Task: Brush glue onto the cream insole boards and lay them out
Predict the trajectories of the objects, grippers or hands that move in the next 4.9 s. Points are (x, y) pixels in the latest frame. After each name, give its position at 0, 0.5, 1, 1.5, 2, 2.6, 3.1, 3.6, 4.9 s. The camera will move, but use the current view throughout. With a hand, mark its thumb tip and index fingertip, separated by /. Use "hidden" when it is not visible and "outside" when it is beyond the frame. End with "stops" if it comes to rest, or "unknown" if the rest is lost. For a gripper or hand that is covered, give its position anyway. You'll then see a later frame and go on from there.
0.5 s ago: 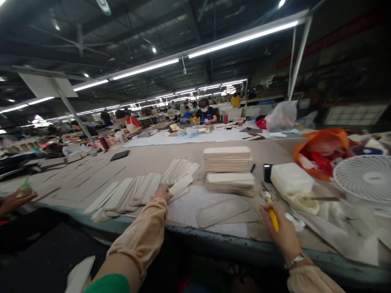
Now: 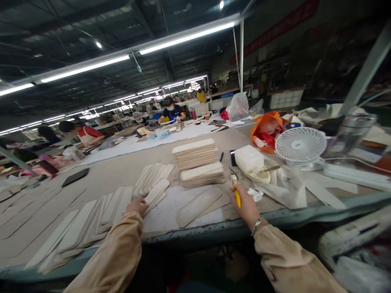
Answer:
yellow-handled glue brush: (236, 193) (221, 194) (225, 196) (226, 199) (221, 199) (215, 198) (212, 199) (215, 199) (219, 201)
beige insole board: (199, 207) (199, 207) (199, 207) (199, 207) (199, 207) (199, 207) (199, 207) (199, 207) (190, 216)
cream insole piece: (155, 193) (155, 193) (155, 194) (201, 213) (197, 210) (193, 208) (191, 210) stops
left hand: (147, 205)/(145, 204) (148, 202)/(144, 200) (149, 197)/(150, 190) (186, 219)/(192, 210) (167, 204)/(168, 197) (166, 219)/(167, 213) (167, 221)/(168, 214) (167, 220)/(168, 215) (169, 216)/(168, 213)
right hand: (231, 193)/(232, 190) (221, 197)/(217, 191) (220, 196)/(220, 193) (214, 200)/(223, 196) unknown

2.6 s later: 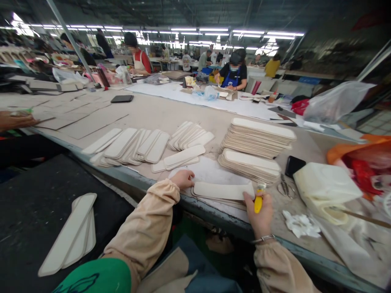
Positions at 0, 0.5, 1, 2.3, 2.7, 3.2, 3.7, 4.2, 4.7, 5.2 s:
yellow-handled glue brush: (258, 200) (256, 199) (257, 200) (259, 204) (271, 206) (294, 206) (297, 204) (301, 202) (302, 202) (312, 203)
beige insole board: (220, 200) (220, 200) (220, 200) (221, 198) (231, 192) (246, 192) (245, 192) (250, 199) (252, 199) (256, 203)
cream insole piece: (222, 190) (221, 191) (220, 191) (220, 194) (228, 190) (241, 191) (241, 190) (246, 197) (248, 198) (252, 201)
left hand: (193, 184)/(195, 179) (194, 187)/(196, 181) (193, 185)/(195, 181) (198, 184)/(198, 181) (208, 181)/(203, 176) (222, 188)/(213, 181) (224, 193)/(223, 187) (238, 214)/(237, 213) stops
right hand: (246, 194)/(256, 196) (244, 193)/(254, 195) (247, 195)/(254, 196) (252, 200)/(256, 199) (260, 201)/(268, 203) (281, 195)/(289, 201) (283, 194)/(291, 195) (285, 193)/(297, 198) (288, 195)/(301, 199) (297, 194)/(309, 199)

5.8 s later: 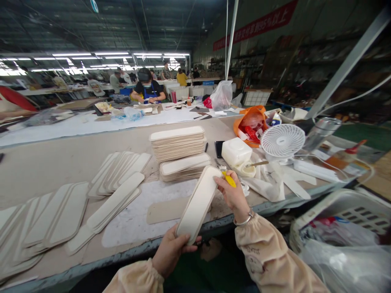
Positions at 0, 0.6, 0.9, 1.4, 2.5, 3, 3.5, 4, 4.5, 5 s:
yellow-handled glue brush: (229, 178) (231, 178) (229, 178) (230, 179) (230, 186) (210, 209) (202, 228) (194, 242) (199, 237) (204, 226)
beige insole board: (199, 206) (203, 200) (200, 204) (202, 205) (199, 215) (199, 221) (199, 217) stops
cream insole piece: (199, 204) (203, 198) (200, 202) (202, 204) (199, 214) (198, 219) (199, 215) stops
left hand: (192, 231)/(193, 222) (189, 226)/(193, 220) (191, 228)/(195, 223) (194, 232)/(197, 225) (194, 232)/(194, 229) (193, 239)/(191, 234) (186, 246)/(183, 242) (183, 241)/(180, 241) (182, 239)/(178, 241) (182, 238)/(178, 242)
right hand: (217, 177)/(227, 175) (217, 177)/(229, 175) (216, 177)/(228, 176) (217, 178)/(228, 176) (218, 186)/(226, 182) (202, 216)/(205, 211) (194, 236)/(197, 233) (191, 245)/(191, 249) (191, 240)/(194, 242) (193, 227)/(199, 227)

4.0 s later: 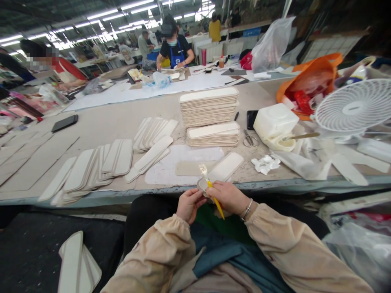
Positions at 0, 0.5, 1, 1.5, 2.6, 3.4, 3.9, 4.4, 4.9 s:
yellow-handled glue brush: (213, 195) (218, 191) (224, 184) (213, 192) (214, 192) (215, 192) (214, 194) (210, 189) (230, 171)
right hand: (210, 196)/(210, 198) (211, 192)/(214, 193) (214, 183)/(219, 183) (208, 194)/(210, 198) (209, 194)/(210, 197) (210, 194)/(211, 197) (210, 195)/(210, 198) (203, 202)/(204, 191) (223, 180)/(222, 168)

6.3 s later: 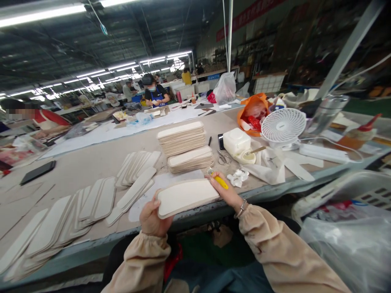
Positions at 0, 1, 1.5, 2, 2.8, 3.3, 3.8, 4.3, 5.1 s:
yellow-handled glue brush: (220, 181) (213, 139) (214, 148) (218, 170) (274, 157) (257, 152) (234, 163) (207, 177) (188, 186)
beige insole board: (186, 198) (189, 154) (189, 157) stops
cream insole piece: (186, 196) (189, 153) (189, 155) stops
left hand: (161, 200)/(165, 192) (170, 157)/(168, 159) (177, 164)/(173, 159) unknown
right hand: (212, 180)/(213, 179) (205, 137)/(212, 137) (208, 148)/(212, 146) (211, 169)/(214, 167) (268, 151)/(262, 157) (250, 150)/(251, 158) unknown

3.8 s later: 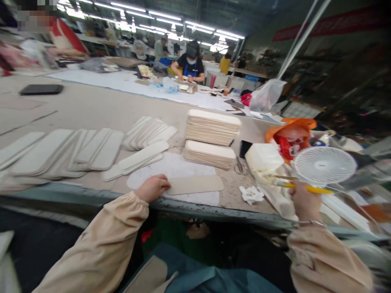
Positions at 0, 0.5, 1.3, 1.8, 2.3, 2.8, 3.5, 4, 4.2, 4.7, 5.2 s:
yellow-handled glue brush: (260, 180) (229, 181) (203, 180) (232, 182) (188, 183) (202, 187) (239, 186) (236, 184) (231, 183) (241, 185) (251, 184)
beige insole board: (193, 185) (194, 185) (189, 187) (193, 186) (186, 188) (192, 186) (192, 186) (193, 185) stops
left hand: (167, 187)/(170, 190) (163, 189)/(168, 192) (163, 190)/(167, 192) (163, 190)/(167, 191) (163, 190)/(166, 191) (162, 189)/(166, 191) (163, 188)/(165, 192) (163, 188)/(165, 191) (163, 188)/(165, 191) (163, 188)/(165, 191) (146, 166)/(144, 160)

